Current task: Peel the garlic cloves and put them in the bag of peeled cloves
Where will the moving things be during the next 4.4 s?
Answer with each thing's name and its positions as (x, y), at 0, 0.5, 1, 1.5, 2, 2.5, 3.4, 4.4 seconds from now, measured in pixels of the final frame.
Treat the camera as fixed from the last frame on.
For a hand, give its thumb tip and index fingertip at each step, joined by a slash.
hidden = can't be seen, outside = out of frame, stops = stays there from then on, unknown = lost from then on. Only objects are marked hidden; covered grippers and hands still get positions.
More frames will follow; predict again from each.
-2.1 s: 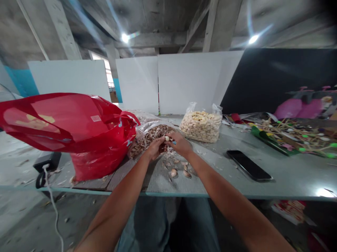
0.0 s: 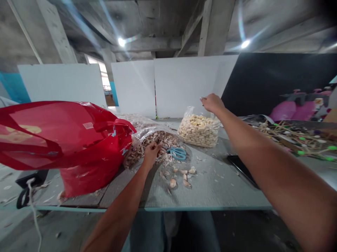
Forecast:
garlic clove: (192, 170) (189, 169) (168, 156) (155, 149) (154, 147) (159, 148) (162, 148) (159, 145)
left hand: (162, 142)/(158, 150) (162, 142)/(161, 142) (171, 162)/(172, 158) (155, 149)/(158, 141) (157, 144)/(160, 144) (165, 149)/(164, 146) (163, 150)/(164, 147) (163, 146)/(161, 143)
right hand: (201, 98)/(203, 103) (193, 172)/(186, 170) (182, 153)/(176, 151) (171, 144)/(166, 138) (168, 148)/(167, 143) (166, 147)/(166, 144) (165, 149)/(164, 150) (174, 141)/(174, 141)

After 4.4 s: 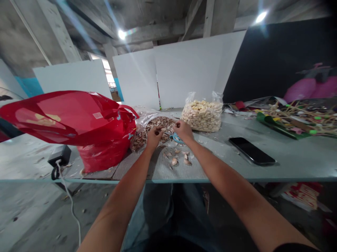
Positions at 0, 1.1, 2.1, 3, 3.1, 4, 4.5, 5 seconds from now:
right hand: (175, 126)/(175, 127) (167, 133)/(166, 133) (168, 131)/(166, 132) (169, 130)/(170, 129) (169, 129)/(170, 129) (172, 128)/(171, 128) (168, 131)/(168, 132) (173, 125)/(174, 129)

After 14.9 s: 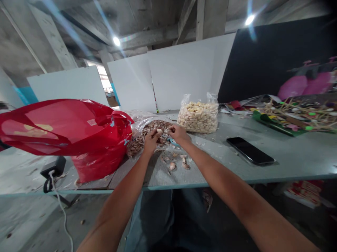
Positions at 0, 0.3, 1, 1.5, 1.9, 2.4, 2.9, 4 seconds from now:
garlic clove: (159, 131) (161, 134) (160, 138) (160, 136) (160, 136) (160, 136) (160, 133) (163, 134)
left hand: (161, 132)/(161, 128) (164, 135)/(162, 132) (163, 137)/(162, 136) (163, 135)/(162, 133) (163, 135)/(162, 133) (164, 136)/(162, 134) (161, 133)/(160, 131) (161, 132)/(163, 138)
right hand: (170, 131)/(169, 131) (171, 131)/(167, 128) (164, 135)/(162, 136) (163, 133)/(162, 135) (164, 135)/(161, 135) (164, 135)/(163, 135) (168, 130)/(165, 129) (162, 136)/(161, 134)

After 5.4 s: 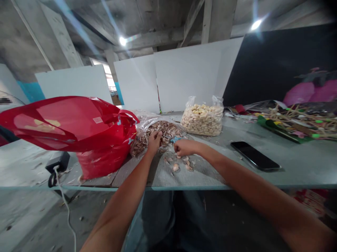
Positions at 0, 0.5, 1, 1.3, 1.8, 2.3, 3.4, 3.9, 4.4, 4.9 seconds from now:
small garlic clove: (179, 157) (179, 157) (179, 157) (179, 157) (179, 157) (170, 156) (165, 136) stops
left hand: (163, 132)/(162, 137) (164, 133)/(165, 138) (161, 132)/(162, 136) (155, 128)/(156, 132) (156, 128)/(158, 133) (159, 130)/(161, 135) (168, 137)/(167, 134) (168, 137)/(167, 135) stops
right hand: (179, 154)/(176, 155) (167, 158)/(170, 153) (172, 157)/(166, 159) (165, 131)/(161, 128) (181, 162)/(180, 161) (173, 164)/(168, 161) (166, 136)/(166, 135) (166, 136)/(166, 137) (167, 136)/(168, 138) (168, 136)/(167, 139)

